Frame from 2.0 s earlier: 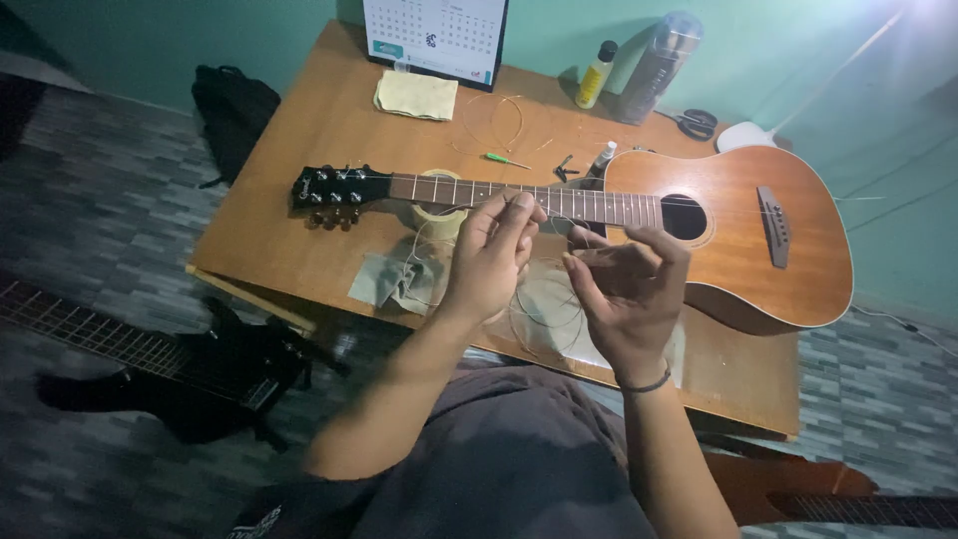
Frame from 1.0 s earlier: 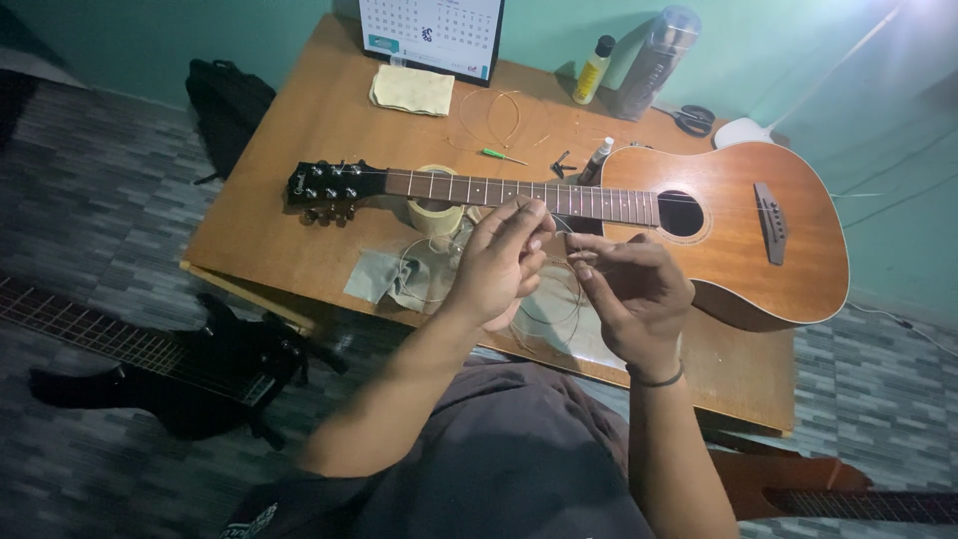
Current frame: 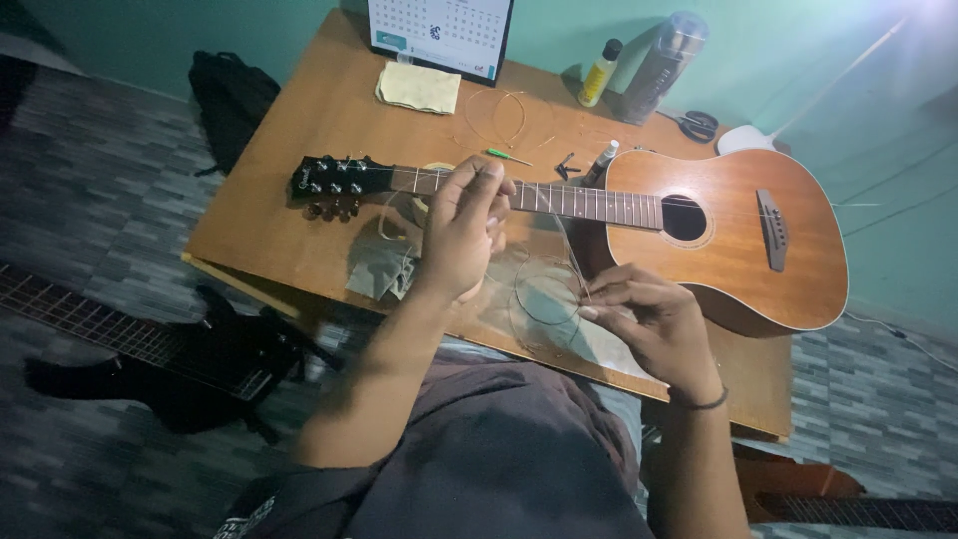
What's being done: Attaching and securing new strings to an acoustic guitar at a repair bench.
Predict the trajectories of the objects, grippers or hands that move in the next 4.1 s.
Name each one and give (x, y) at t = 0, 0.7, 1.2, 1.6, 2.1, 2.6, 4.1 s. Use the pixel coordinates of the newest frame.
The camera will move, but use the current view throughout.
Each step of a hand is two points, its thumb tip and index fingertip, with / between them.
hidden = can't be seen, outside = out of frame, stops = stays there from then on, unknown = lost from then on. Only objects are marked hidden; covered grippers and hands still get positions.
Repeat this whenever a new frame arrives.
thin metal guitar string: (551, 240) (563, 251) (556, 260) (553, 258) (597, 254) (616, 253) (559, 258)
left hand: (495, 164)/(511, 189) (526, 197)/(545, 218) (524, 190)/(544, 211) (514, 182)/(537, 199) (533, 207)/(564, 227) (572, 255)/(551, 230) (530, 250)/(520, 216)
right hand: (579, 312)/(581, 305) (603, 261)/(607, 267) (602, 281)/(613, 260) (607, 268)/(579, 275) (658, 250)/(624, 297) (662, 261)/(635, 322) (609, 272)/(589, 326)

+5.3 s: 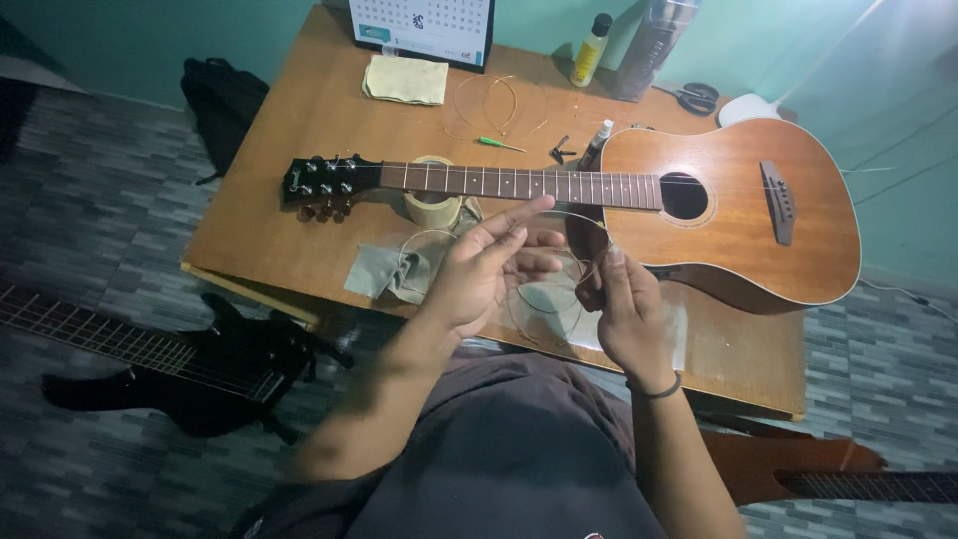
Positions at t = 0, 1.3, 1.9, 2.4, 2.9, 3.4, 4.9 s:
thin metal guitar string: (557, 243) (572, 220) (583, 217) (582, 226) (577, 232) (590, 237) (570, 238)
left hand: (525, 229)/(547, 197) (528, 231)/(531, 234) (538, 237)/(541, 230) (537, 248)/(539, 238) (531, 241)/(530, 234) (555, 265)/(553, 259) (543, 264)/(544, 257)
right hand: (615, 247)/(593, 293) (634, 258)/(629, 268) (640, 264)/(639, 273) (626, 274)/(630, 278) (654, 302)/(650, 313) (620, 261)/(633, 264) (632, 252)/(614, 270)

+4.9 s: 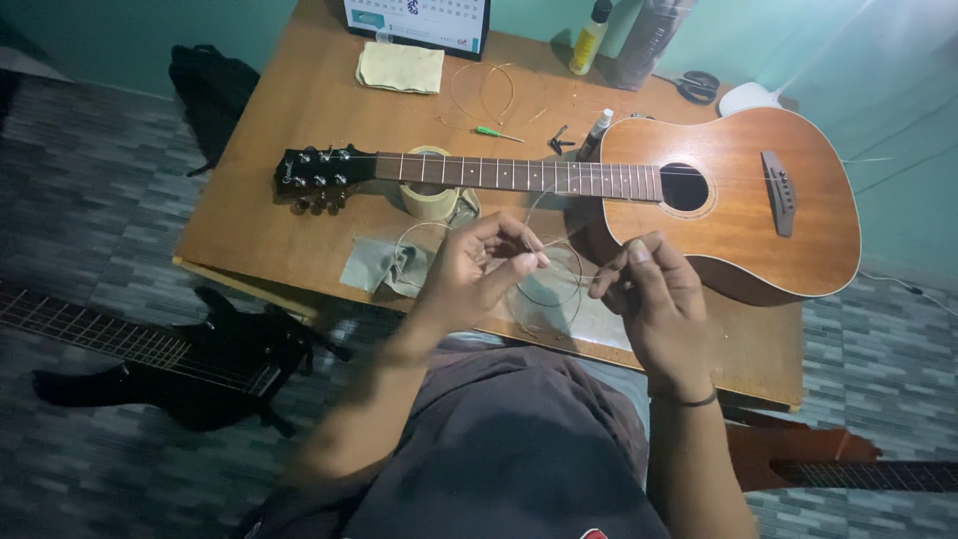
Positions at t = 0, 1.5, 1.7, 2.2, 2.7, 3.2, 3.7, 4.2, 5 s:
left hand: (544, 259)/(545, 252) (569, 284)/(554, 265) (568, 286)/(536, 256) (546, 273)/(543, 254) (557, 275)/(571, 265) (565, 284)/(559, 271) (556, 275)/(573, 236) (553, 277)/(542, 229) (559, 275)/(549, 255)
right hand: (635, 247)/(616, 265) (623, 254)/(603, 268) (626, 251)/(603, 264) (615, 242)/(599, 260) (622, 261)/(607, 272) (618, 253)/(620, 259) stops

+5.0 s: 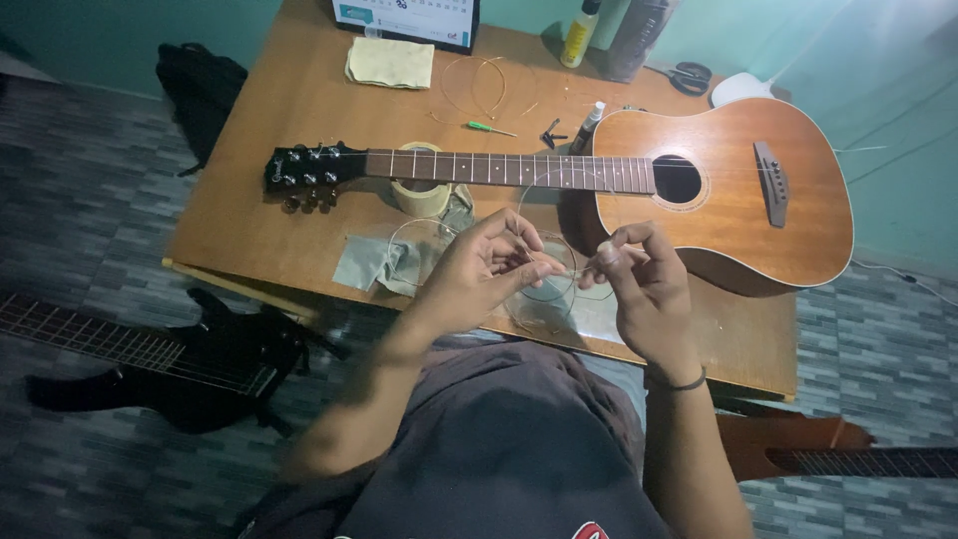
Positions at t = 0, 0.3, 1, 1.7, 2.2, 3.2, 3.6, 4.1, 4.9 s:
thin metal guitar string: (569, 232) (563, 240) (563, 242) (534, 235) (538, 239) (540, 232) (537, 235) (535, 235) (529, 246)
left hand: (550, 269)/(540, 250) (538, 262)/(539, 254) (517, 239)/(530, 235) (537, 253)/(514, 265) (526, 281)/(526, 309) (533, 244)/(540, 239) (550, 282)/(534, 279) (558, 262)/(558, 258) (556, 278)/(558, 242)
right hand: (603, 248)/(607, 250) (600, 251)/(606, 255) (598, 252)/(597, 259) (572, 256)/(572, 262) (585, 252)/(584, 258) (582, 254)/(579, 260) stops

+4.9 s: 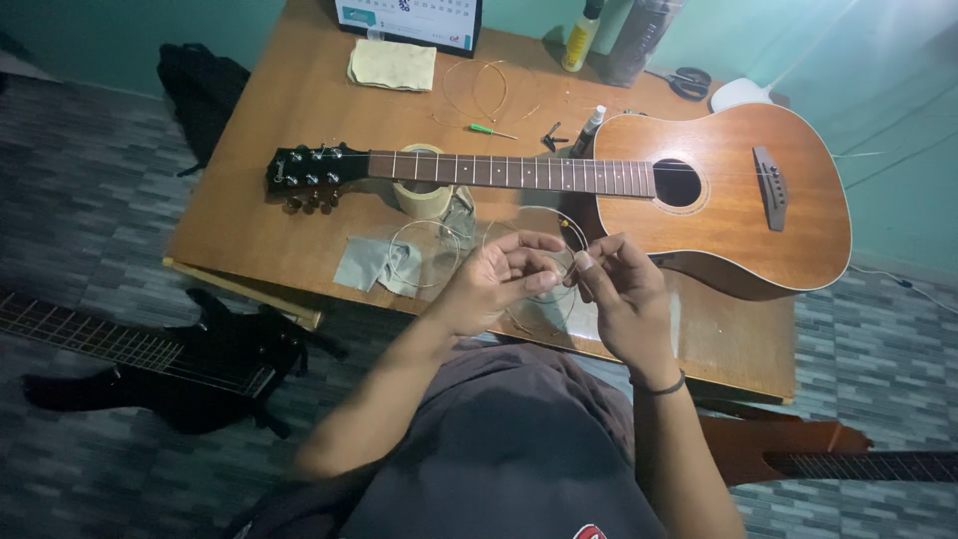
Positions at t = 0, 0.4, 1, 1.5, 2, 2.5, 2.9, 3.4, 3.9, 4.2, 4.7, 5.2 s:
thin metal guitar string: (533, 247) (531, 245) (532, 255) (529, 247) (545, 276) (537, 277) (535, 278) (540, 279) (534, 277) (529, 277) (529, 281) (537, 280)
left hand: (559, 280)/(561, 243) (571, 285)/(564, 243) (555, 292)/(557, 263) (529, 261)/(462, 174) (551, 282)/(539, 277) (546, 257)/(512, 270) (539, 250)/(509, 268) (534, 253)/(506, 273) (537, 251)/(511, 268) (539, 243)/(519, 265) (538, 250)/(513, 270) (537, 254)/(528, 274)
right hand: (581, 257)/(582, 262) (578, 257)/(581, 266) (574, 265)/(576, 271) (569, 269)/(571, 275) (555, 287)/(557, 269) (549, 279)/(553, 271) (557, 284)/(559, 259) (563, 281)/(567, 267) (563, 294)/(570, 267) (551, 293)/(565, 271) (554, 279)/(558, 277) (556, 281)/(556, 254)

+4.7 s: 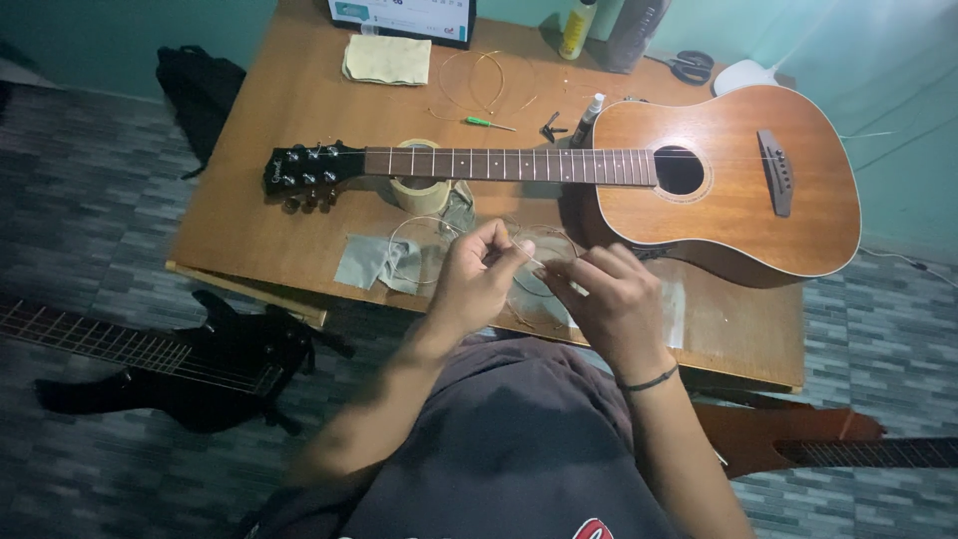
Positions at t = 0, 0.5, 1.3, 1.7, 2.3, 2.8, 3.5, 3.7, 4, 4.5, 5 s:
thin metal guitar string: (524, 275) (531, 275) (540, 280) (536, 290) (532, 291) (521, 268) (511, 271) (495, 269) stops
left hand: (532, 244)/(508, 265) (530, 248)/(522, 269) (517, 251)/(527, 237) (519, 267)/(523, 256) (514, 269)/(516, 260) (500, 235)/(500, 227) (485, 242)/(480, 249) (468, 247)/(460, 246) (367, 181)/(360, 202) (302, 121)/(300, 137) (323, 132)/(318, 150)
right hand: (550, 272)/(554, 271) (552, 275)/(551, 248) (566, 264)/(577, 266) (570, 279)/(573, 281) (551, 284)/(547, 272) (557, 265)/(552, 233) (548, 266)/(550, 221) (523, 260)/(524, 225) (548, 208)/(548, 207) (536, 173)/(534, 153) (534, 173)/(548, 160)

